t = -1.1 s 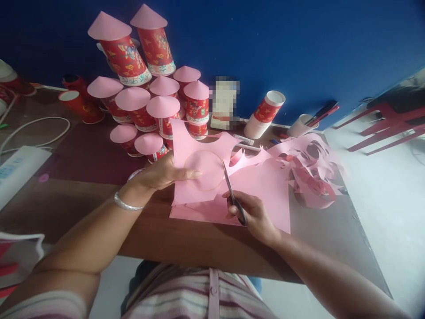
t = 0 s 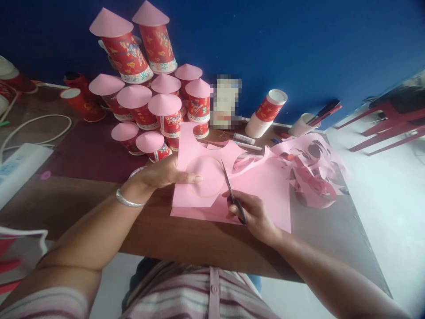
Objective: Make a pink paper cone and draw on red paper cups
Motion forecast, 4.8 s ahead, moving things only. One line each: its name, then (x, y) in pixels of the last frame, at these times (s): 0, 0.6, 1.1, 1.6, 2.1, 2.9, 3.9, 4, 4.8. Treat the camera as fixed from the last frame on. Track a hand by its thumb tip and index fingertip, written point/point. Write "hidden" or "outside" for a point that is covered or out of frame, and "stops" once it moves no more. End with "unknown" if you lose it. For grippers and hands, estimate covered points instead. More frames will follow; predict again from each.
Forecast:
pink paper with a traced circle: (205, 174) (203, 175) (202, 175) (200, 175) (198, 176) (195, 177) (195, 180) (195, 180) (208, 162)
black-handled scissors: (232, 194) (231, 195) (231, 195) (231, 196) (230, 196) (229, 197) (229, 198) (229, 198) (238, 187)
left hand: (202, 182)/(213, 155) (203, 184)/(216, 149) (201, 184)/(215, 156) (199, 182)/(212, 159) (197, 183)/(213, 164) (194, 183)/(208, 168) (191, 187)/(205, 171) (190, 187)/(205, 172) (184, 160)/(211, 156)
right hand: (228, 204)/(223, 201) (228, 204)/(223, 202) (228, 206)/(223, 203) (226, 208)/(222, 203) (227, 207)/(223, 203) (225, 209)/(221, 204) (223, 210)/(221, 206) (223, 210)/(222, 206) (235, 196)/(229, 192)

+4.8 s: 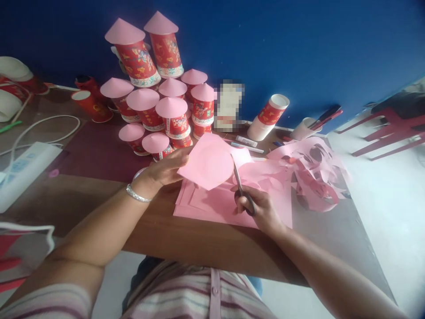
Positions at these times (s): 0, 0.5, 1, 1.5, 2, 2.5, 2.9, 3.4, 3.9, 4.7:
pink paper with a traced circle: (212, 163) (217, 156) (217, 159) (222, 162) stops
left hand: (190, 160)/(215, 157) (223, 167)/(216, 183) (220, 169)/(213, 182) (225, 175)/(221, 179) (225, 176)/(220, 179) (226, 176)/(219, 183) (225, 175)/(217, 185) (225, 174)/(218, 180) (223, 173)/(214, 184) (221, 171)/(216, 175)

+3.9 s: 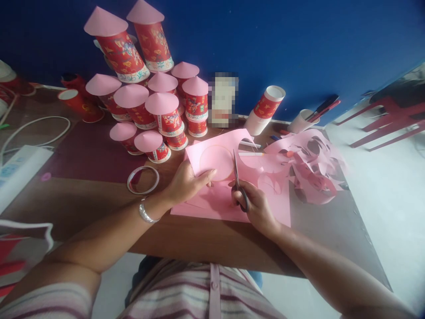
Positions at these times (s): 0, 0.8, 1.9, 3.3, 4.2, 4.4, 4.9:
left hand: (218, 170)/(209, 181) (216, 168)/(212, 173) (214, 165)/(206, 171) (213, 165)/(200, 174) (212, 164)/(200, 172) (214, 165)/(205, 168) (212, 165)/(209, 161)

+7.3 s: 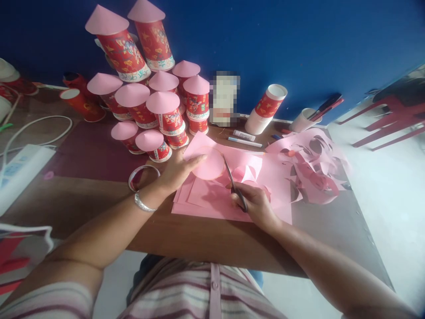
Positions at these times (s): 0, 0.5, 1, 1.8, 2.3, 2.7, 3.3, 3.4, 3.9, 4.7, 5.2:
left hand: (209, 155)/(206, 142) (208, 156)/(207, 151) (210, 160)/(210, 152) (213, 159)/(210, 151) (215, 163)/(213, 159) (215, 162)/(214, 157) (212, 163)/(211, 154) (211, 163)/(211, 154) (210, 161)/(212, 151) stops

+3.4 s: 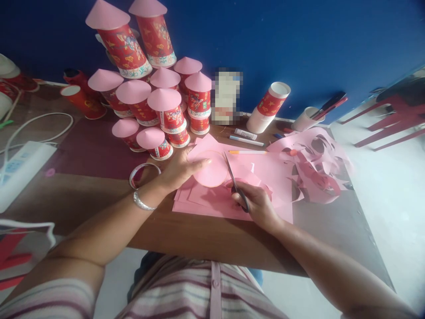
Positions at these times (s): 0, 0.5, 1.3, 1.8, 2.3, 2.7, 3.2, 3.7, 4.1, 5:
left hand: (213, 161)/(212, 152) (211, 160)/(213, 149) (211, 158)/(212, 149) (210, 158)/(212, 150) (210, 156)/(211, 149) (209, 153)/(209, 150) (211, 155)/(209, 155) (211, 155)/(210, 157) (210, 154)/(206, 158) (211, 157)/(206, 161)
right hand: (230, 193)/(226, 191) (230, 193)/(224, 190) (230, 192)/(224, 190) (230, 193)/(224, 190) (229, 194)/(224, 191) (230, 194)/(225, 192) (229, 194)/(224, 191) (229, 194)/(226, 196) (228, 195)/(228, 199) (227, 196)/(229, 201)

